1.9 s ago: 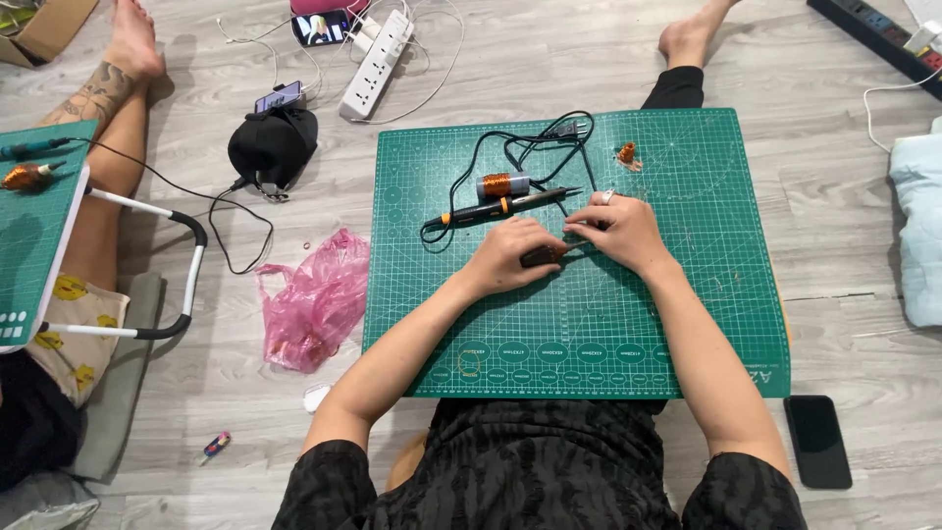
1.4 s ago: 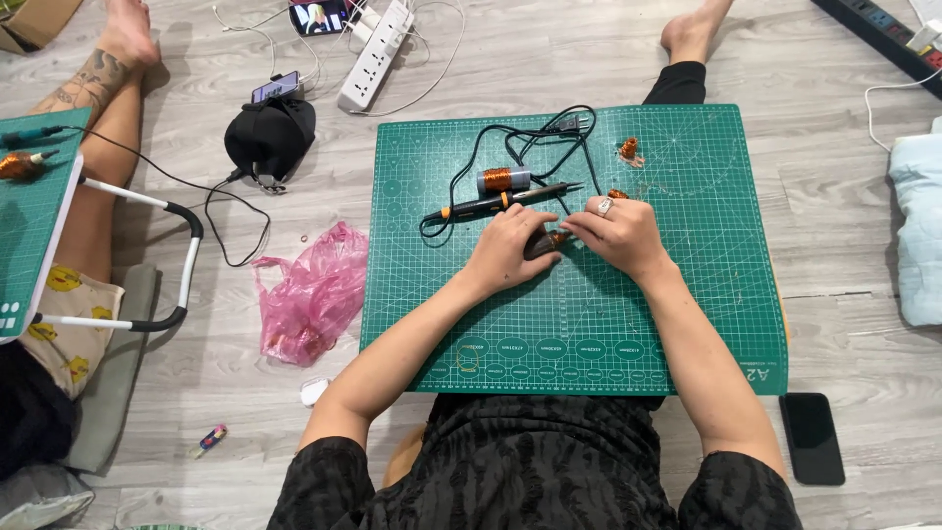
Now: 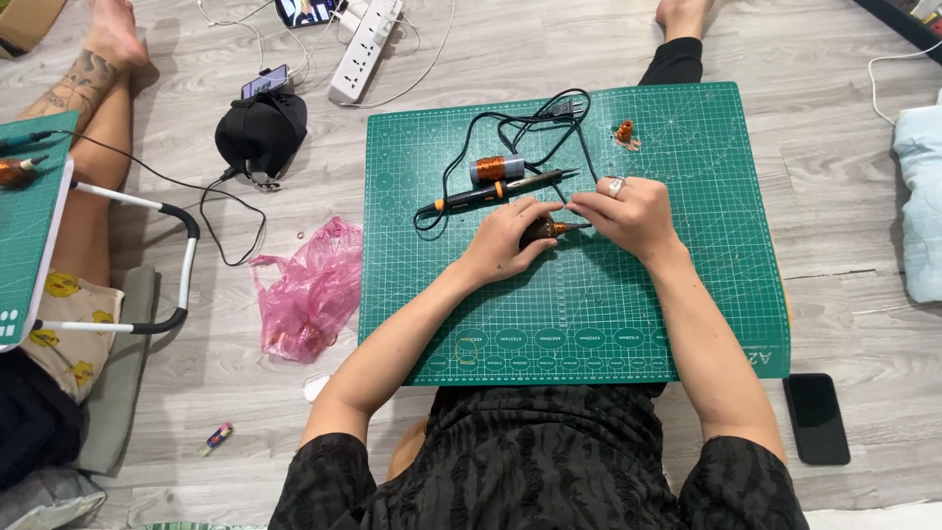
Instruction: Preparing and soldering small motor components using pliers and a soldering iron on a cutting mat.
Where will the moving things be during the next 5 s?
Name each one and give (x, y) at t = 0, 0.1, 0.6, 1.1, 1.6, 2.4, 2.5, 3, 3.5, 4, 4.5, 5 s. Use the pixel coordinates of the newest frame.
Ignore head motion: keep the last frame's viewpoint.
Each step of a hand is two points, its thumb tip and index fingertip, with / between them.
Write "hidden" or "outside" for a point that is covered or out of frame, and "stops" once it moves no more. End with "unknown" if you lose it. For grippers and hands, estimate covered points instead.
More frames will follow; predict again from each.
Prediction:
motor armature with copper windings: (539, 230) (537, 230) (530, 226) (522, 214) (544, 236) (518, 215) (514, 215) (526, 227) (536, 240) (540, 242) (514, 218) (535, 235)
left hand: (555, 239)/(560, 205) (555, 240)/(561, 212) (551, 233)/(558, 211) (543, 216)/(548, 193) (558, 254)/(567, 210) (542, 219)/(543, 197) (534, 214)/(534, 193) (549, 232)/(553, 210) (557, 257)/(557, 208) (560, 256)/(565, 230) (536, 212)/(536, 191) (558, 239)/(566, 219)
right hand: (573, 196)/(580, 201) (572, 198)/(579, 202) (566, 207)/(570, 211) (574, 195)/(566, 208) (569, 212)/(591, 215) (565, 205)/(570, 210) (559, 208)/(554, 210) (569, 212)/(565, 221) (567, 209)/(574, 213) (565, 215)/(564, 215) (568, 206)/(555, 210) (572, 215)/(559, 213)

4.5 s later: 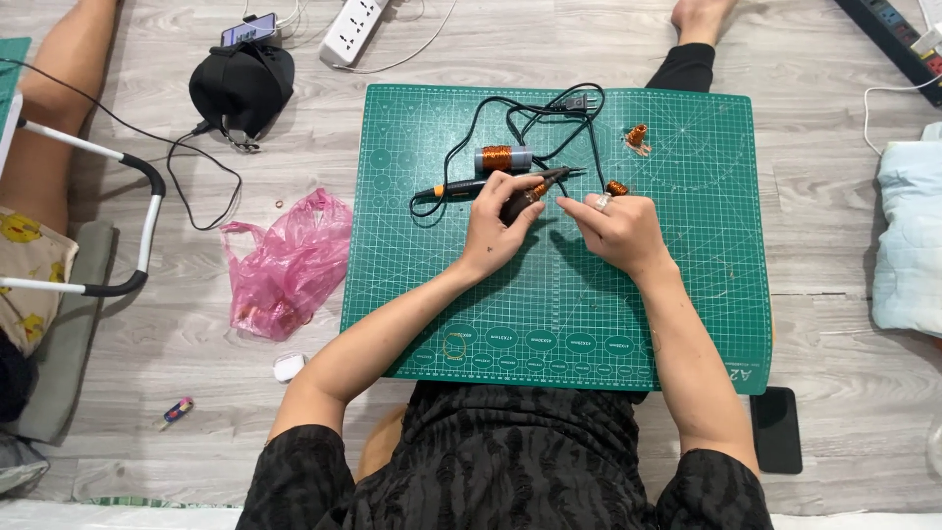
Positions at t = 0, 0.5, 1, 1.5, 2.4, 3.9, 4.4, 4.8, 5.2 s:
motor armature with copper windings: (518, 205) (538, 225) (545, 240) (540, 233) (543, 241) (543, 237) (537, 233) (525, 219) (540, 238)
left hand: (542, 200)/(545, 178) (563, 232)/(574, 212) (567, 255)/(574, 229) (568, 242)/(574, 221) (569, 255)/(578, 236) (566, 259)/(565, 203) (565, 246)/(568, 220) (556, 219)/(556, 195) (566, 254)/(572, 233)
right hand: (578, 199)/(563, 201) (577, 208)/(566, 204) (584, 200)/(591, 205) (588, 198)/(592, 202) (581, 211)/(584, 210) (582, 210)/(582, 207) (578, 210)/(576, 215) (585, 212)/(566, 212) (582, 209)/(581, 210)

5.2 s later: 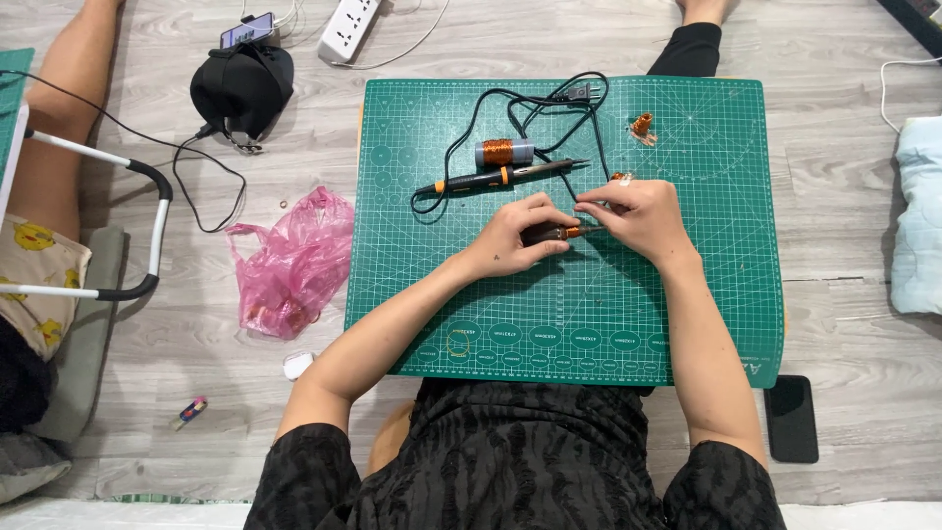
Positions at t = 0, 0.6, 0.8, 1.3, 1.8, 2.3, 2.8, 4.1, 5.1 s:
left hand: (569, 247)/(574, 225) (567, 246)/(573, 219) (565, 228)/(568, 207) (561, 223)/(569, 204) (568, 242)/(575, 221) (572, 243)/(574, 231) (585, 271)/(597, 266) (687, 320)/(697, 315) (684, 343)/(699, 316)
right hand: (584, 200)/(582, 201) (578, 198)/(584, 205) (577, 196)/(582, 206) (587, 211)/(576, 209) (584, 201)/(585, 200) (579, 209)/(584, 207) (569, 213)/(574, 206) stops

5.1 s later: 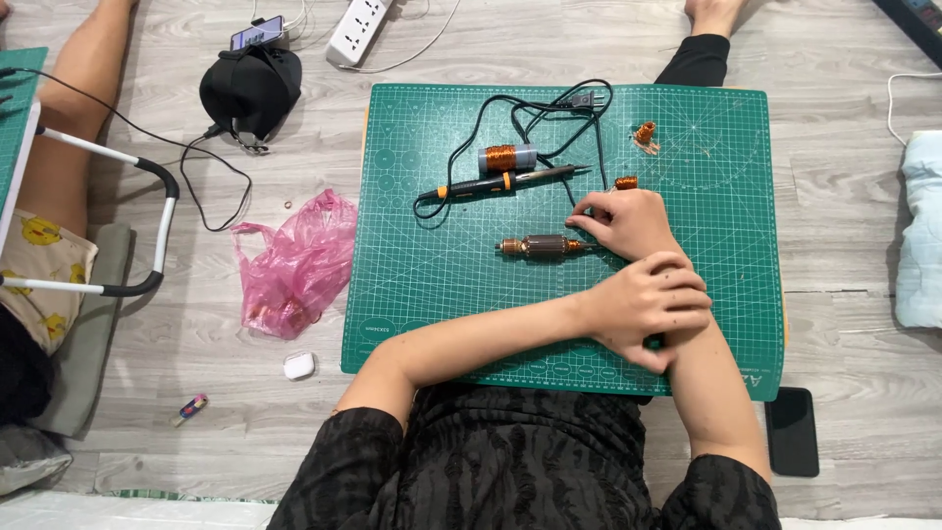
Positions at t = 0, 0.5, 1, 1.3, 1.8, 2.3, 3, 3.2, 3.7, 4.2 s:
left hand: (685, 350)/(701, 323) (686, 329)/(697, 324) (692, 323)/(702, 331) (686, 340)/(701, 328) (691, 324)/(702, 326) (687, 312)/(698, 322) (683, 337)/(701, 326) (687, 305)/(701, 319) (668, 336)/(699, 327) (674, 336)/(707, 327)

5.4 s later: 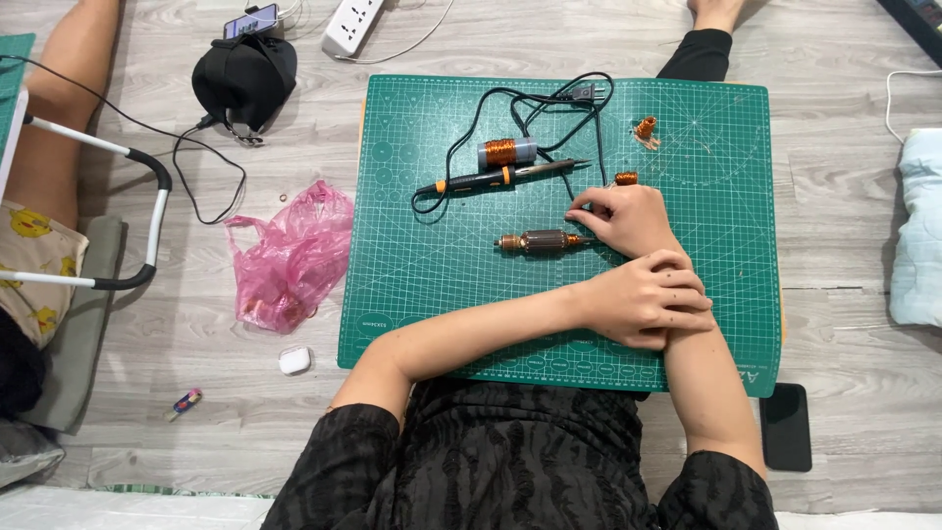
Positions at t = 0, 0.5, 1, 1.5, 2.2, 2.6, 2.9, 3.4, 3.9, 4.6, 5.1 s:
motor armature with copper windings: (543, 241) (543, 241) (543, 241) (543, 241) (543, 241) (552, 238) (553, 239) (548, 213) (556, 203) (535, 246) (548, 234)
left hand: (677, 328)/(706, 325) (673, 332)/(704, 325) (672, 332)/(704, 327) (681, 321)/(705, 327) (618, 255)/(644, 250) (564, 245)/(576, 227) (572, 242)/(577, 226) (553, 205)/(567, 187) (562, 184)/(575, 184) (567, 238)/(564, 239) (568, 225)/(568, 202)
right hand: (573, 212)/(575, 209) (574, 211)/(576, 207) (575, 210)/(577, 207) (573, 210)/(576, 207) (584, 208)/(581, 202) (576, 209)/(579, 203) (580, 209)/(579, 206) (585, 196)/(579, 182) (581, 211)/(577, 204) (567, 230)/(562, 219) (572, 198)/(576, 191)

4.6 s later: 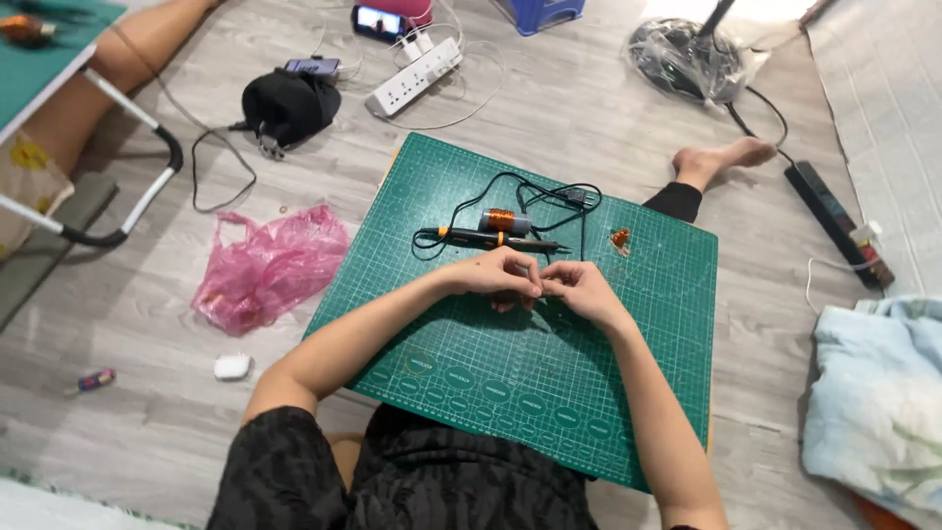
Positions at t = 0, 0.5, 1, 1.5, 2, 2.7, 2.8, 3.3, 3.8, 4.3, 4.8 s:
motor armature with copper windings: (515, 291) (526, 283) (524, 259) (529, 247) (533, 262) (534, 267) (533, 263) (526, 246) (523, 235) (511, 239) (507, 238)
left hand: (539, 294)/(536, 296) (541, 283)/(542, 265) (545, 253)/(542, 246) (542, 256)/(543, 230) (547, 275)/(557, 253) (549, 285)/(552, 259) (550, 276)/(552, 256) (548, 251)/(544, 225) (535, 227)/(544, 211) (519, 209)/(522, 210) (517, 206)/(521, 204)
right hand: (538, 291)/(534, 281) (546, 261)/(550, 255) (556, 241)/(554, 240) (567, 248)/(554, 245) (562, 247)/(561, 246) (557, 248)/(565, 249) (559, 244)/(566, 247) (571, 254)/(556, 249) (572, 245)/(559, 237) (571, 251)/(573, 205) (578, 238)/(580, 228)

